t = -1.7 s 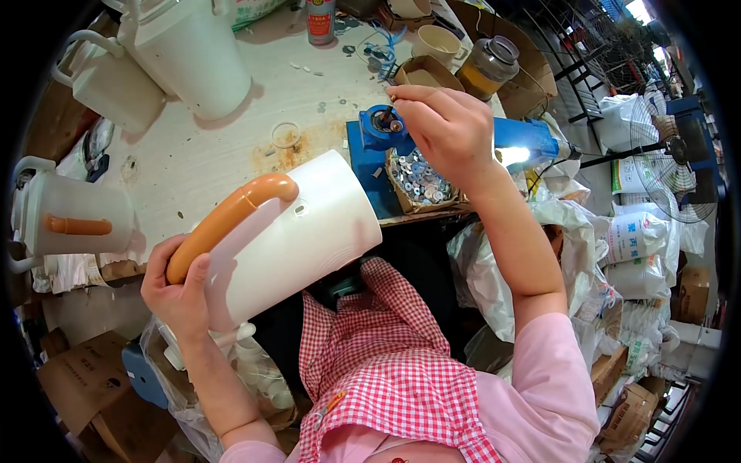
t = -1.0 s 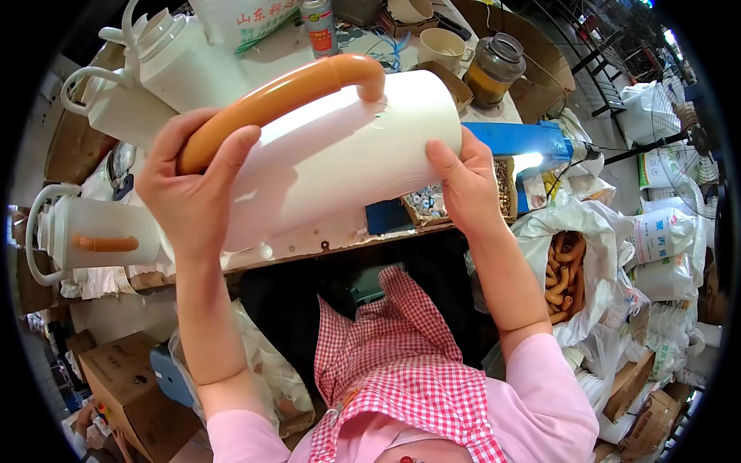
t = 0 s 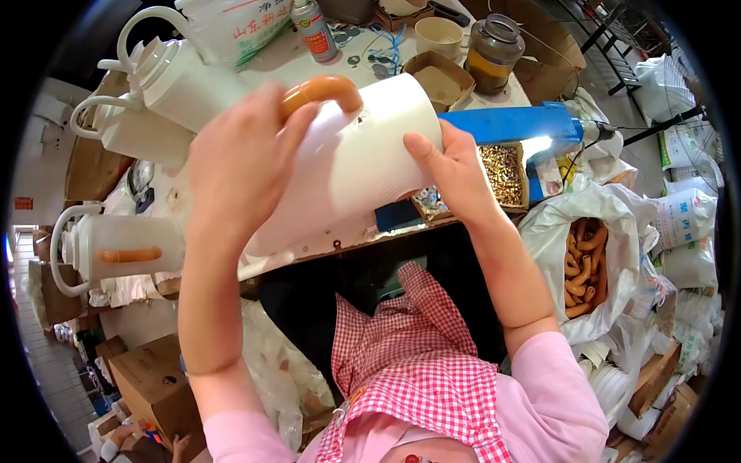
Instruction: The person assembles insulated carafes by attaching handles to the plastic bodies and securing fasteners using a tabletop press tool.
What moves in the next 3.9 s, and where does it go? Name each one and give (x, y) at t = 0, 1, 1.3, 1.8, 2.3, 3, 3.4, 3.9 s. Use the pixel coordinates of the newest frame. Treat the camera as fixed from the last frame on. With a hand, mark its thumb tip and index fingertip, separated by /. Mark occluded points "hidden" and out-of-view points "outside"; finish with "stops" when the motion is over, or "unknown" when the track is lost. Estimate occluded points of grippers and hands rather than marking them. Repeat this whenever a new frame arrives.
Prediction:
white carafe with orange handle: (342, 162) (334, 185) (349, 183) (375, 187) (398, 190) (377, 308) (502, 353) (490, 354)
round white carafe base: hidden hidden hidden (574, 377) (574, 377) (574, 377) (574, 377) (590, 382)
left hand: (307, 110)/(279, 109) (370, 120)/(329, 113) (400, 125)/(371, 113) unknown
right hand: (410, 131)/(397, 128) (412, 133)/(401, 124) (389, 171)/(385, 142) unknown

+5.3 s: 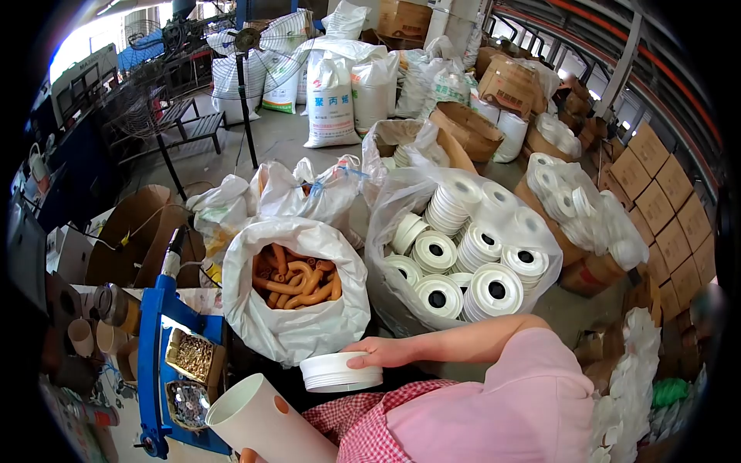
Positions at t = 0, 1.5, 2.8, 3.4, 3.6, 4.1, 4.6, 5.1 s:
white carafe with orange handle: (269, 428) (298, 431) outside hidden hidden hidden hidden hidden
round white carafe base: (340, 372) (301, 340) (203, 411) outside stops
left hand: outside/(248, 461) outside outside unknown
right hand: (349, 366)/(336, 359) (289, 365)/(274, 345) (197, 343)/(197, 350) (250, 378)/(252, 381) (263, 386)/(267, 389) (268, 432)/(273, 437) (279, 416)/(278, 409) (191, 366)/(188, 362)

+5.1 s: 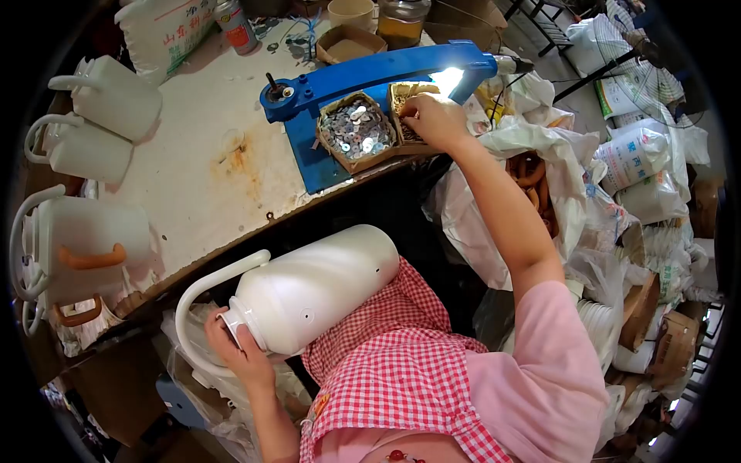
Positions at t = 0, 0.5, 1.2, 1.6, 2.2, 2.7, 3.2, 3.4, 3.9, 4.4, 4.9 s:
white carafe body with white carry loop: (315, 287) (319, 286) (321, 285) (320, 284) (320, 282) (318, 280) (321, 280) (321, 279) (252, 295) (256, 134) (352, 96)
small brass rivet: hidden (412, 112) (265, 80) (261, 79) hidden hidden hidden hidden hidden hidden hidden
small silver washer: hidden hidden hidden hidden hidden (343, 127) (274, 52) (259, 69) hidden hidden hidden
left hand: (241, 325)/(231, 314) (234, 321)/(224, 306) (239, 320)/(226, 310) (238, 314)/(228, 305) (232, 304)/(226, 291) (237, 303)/(228, 297) (236, 305)/(226, 298) (232, 303)/(229, 299) (151, 359)/(157, 334) (111, 204)/(129, 184) (201, 112)/(214, 100)
right hand: (408, 119)/(408, 113) (415, 119)/(416, 114) (267, 73)/(269, 70) (262, 78)/(268, 71) (344, 131)/(346, 127) (348, 129)/(350, 125) (289, 57)/(286, 51) (278, 73)/(272, 68) (325, 169)/(308, 166) (333, 74)/(332, 61) (439, 65)/(436, 54)

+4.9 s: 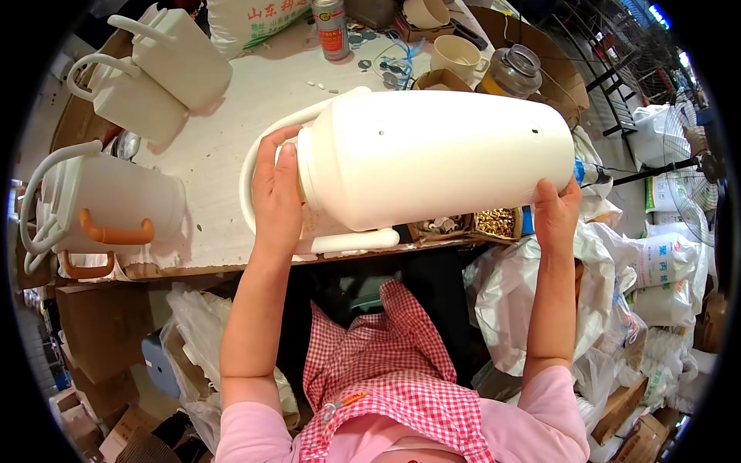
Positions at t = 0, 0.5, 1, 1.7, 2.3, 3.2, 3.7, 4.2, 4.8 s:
white carafe body with white carry loop: (438, 156) (439, 161) (464, 164) (461, 161) (473, 173) (414, 171) (415, 172) (385, 176) (389, 179)
curved orange handle: hidden hidden hidden (586, 311) (469, 370) (440, 365) (525, 278) (451, 153) (427, 148)
left hand: (286, 144)/(303, 129) (297, 139)/(314, 130) (386, 135)/(380, 100) (387, 129)/(377, 98) (395, 145)/(387, 107) (397, 159)/(363, 109) (395, 163)/(366, 111) (388, 162)/(360, 118) (387, 162)/(360, 115)
right hand: (545, 181)/(540, 157) (537, 180)/(533, 162) (558, 284)/(560, 281) (590, 297)/(593, 307) (466, 344)/(473, 326) (443, 390)/(449, 378) (488, 240)/(491, 218) (374, 91)/(404, 106) (358, 118)/(396, 104)

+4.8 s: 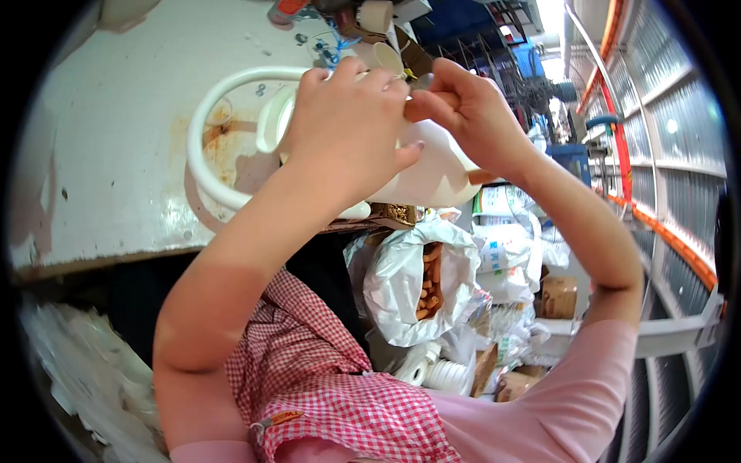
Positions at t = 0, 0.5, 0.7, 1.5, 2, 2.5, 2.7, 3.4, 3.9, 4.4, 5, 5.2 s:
white carafe body with white carry loop: (399, 156) (391, 128) (390, 121) (441, 170) (443, 162) (217, 218) (221, 281) (250, 275) (256, 280) (248, 280) (240, 274) (241, 272)
curved orange handle: (463, 145) (442, 106) (438, 106) (485, 135) (475, 96) (166, 25) (111, 187) (164, 230) (169, 239) (158, 236) (148, 234) (151, 232)
small brass rivet: hidden hidden hidden hidden hidden hidden hidden (422, 188) (404, 115) hidden hidden hidden
left hand: (401, 141)/(394, 92) (402, 138)/(406, 88) (399, 138)/(403, 88) (478, 133)/(467, 109) (475, 101)/(450, 79) unknown
right hand: (413, 97)/(435, 101) (410, 107)/(443, 96) (409, 108)/(436, 98) (483, 163)/(464, 155) (467, 200)/(462, 196) (406, 206)/(404, 204) (414, 200)/(414, 199) (427, 193)/(427, 185) (416, 114)/(414, 101) (425, 138)/(421, 131) (356, 188)/(357, 184) (376, 194)/(377, 189)

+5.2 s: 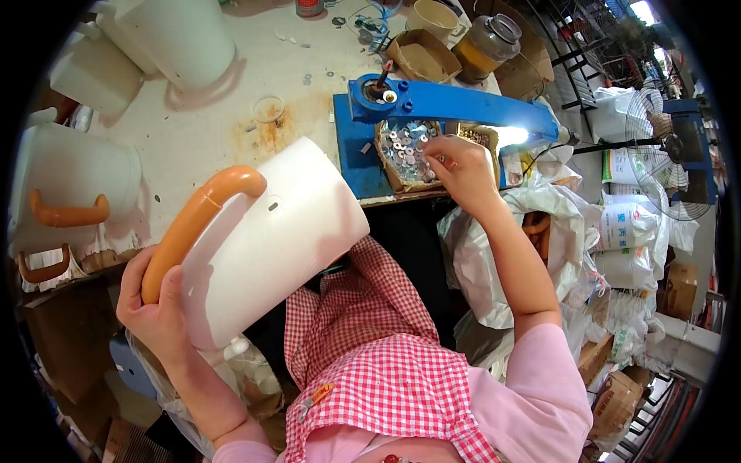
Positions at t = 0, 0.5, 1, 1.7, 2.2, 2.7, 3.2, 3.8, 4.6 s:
white carafe body with white carry loop: (269, 243) (268, 244) (241, 218) (356, 92) (350, 101) (370, 118) (386, 118) (386, 116) (373, 145)
curved orange handle: (192, 220) (195, 224) (143, 186) (291, 29) (308, 24) (357, 14) (376, 30) (375, 42) (356, 44)
small silver washer: (425, 152) (387, 62) hidden hidden hidden hidden hidden hidden hidden
left hand: (172, 264)/(155, 252) (177, 264)/(157, 252) (125, 245)/(111, 232) (243, 52)/(218, 38) (288, 41)/(259, 44) (401, 27)/(366, 29) (411, 46)/(375, 46) (401, 59)/(369, 46) (379, 46)/(366, 45)
right hand: (430, 158)/(429, 153) (399, 74)/(397, 67) (396, 138)/(383, 128) (452, 97)/(426, 81) (437, 97)/(413, 89) (439, 95)/(411, 82) (440, 96)/(410, 89) (436, 94)/(411, 93) (438, 106)/(425, 101)

